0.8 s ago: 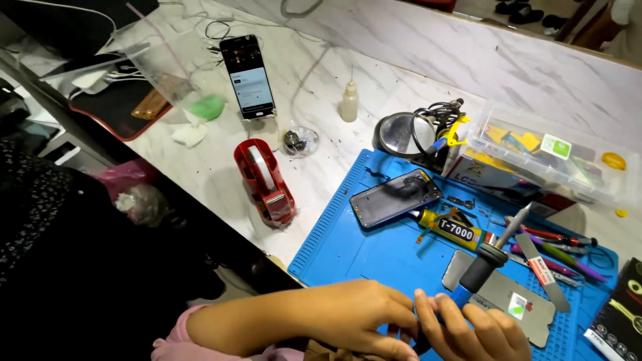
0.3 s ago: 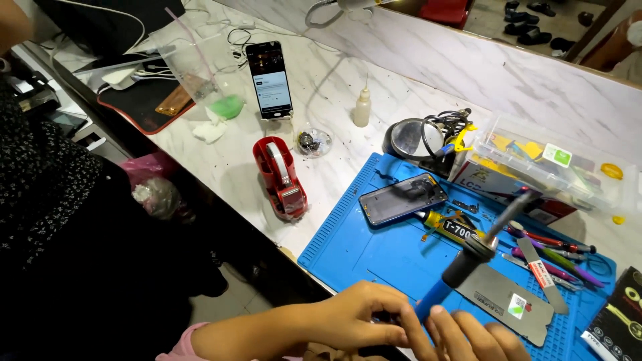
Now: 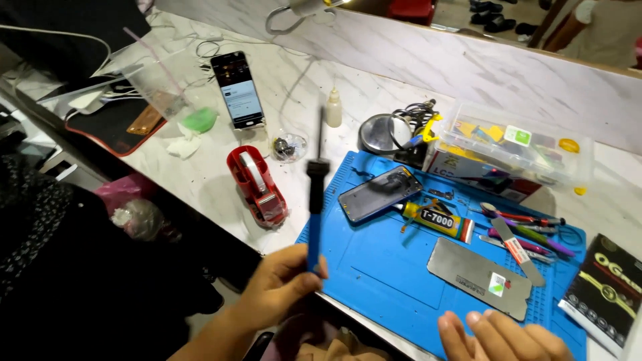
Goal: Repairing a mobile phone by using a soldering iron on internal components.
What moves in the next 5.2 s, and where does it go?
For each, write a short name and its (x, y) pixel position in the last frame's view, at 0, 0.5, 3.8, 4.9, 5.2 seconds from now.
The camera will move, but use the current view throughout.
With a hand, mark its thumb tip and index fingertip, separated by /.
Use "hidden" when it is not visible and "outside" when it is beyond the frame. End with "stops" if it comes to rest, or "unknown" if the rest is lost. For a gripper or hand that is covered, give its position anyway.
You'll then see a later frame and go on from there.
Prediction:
blue-handled soldering iron: (317, 193) (133, 142) hidden hidden hidden
silver-backed phone screen panel: (478, 278) (478, 278) (478, 278) (488, 290) (491, 291)
left hand: (316, 276)/(322, 274) (179, 187)/(189, 188) (193, 212)/(200, 216) (417, 231)/(421, 235) (414, 232)/(420, 231)
right hand: (441, 324)/(448, 322) (533, 304)/(535, 298) (503, 293)/(514, 264) (494, 334)/(502, 273) (506, 314)/(504, 292)

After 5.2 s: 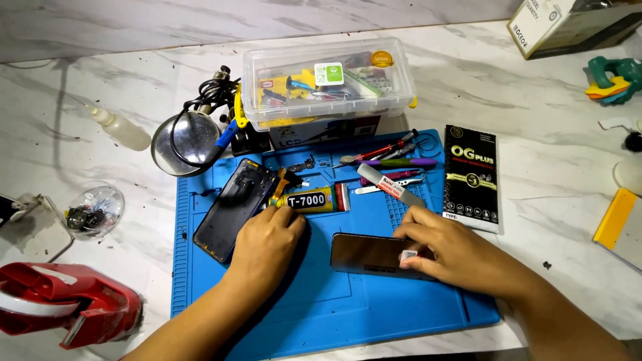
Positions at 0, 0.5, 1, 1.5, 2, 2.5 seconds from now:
silver-backed phone screen panel: (379, 255) (383, 268) (381, 268) (382, 285) (378, 263) (356, 266)
dark blue phone housing: (234, 209) (234, 209) (245, 191) (244, 195) (219, 232) (199, 254)
left hand: (290, 226)/(294, 223) (295, 217)/(298, 219) (240, 199)/(232, 201) (259, 210)/(242, 163) (242, 228)/(206, 173) (331, 317)/(333, 247)
right hand: (402, 264)/(393, 241) (408, 277)/(407, 268) (411, 282)/(396, 272) (432, 298)/(393, 285) (402, 267)/(397, 260) (381, 265)/(380, 259)

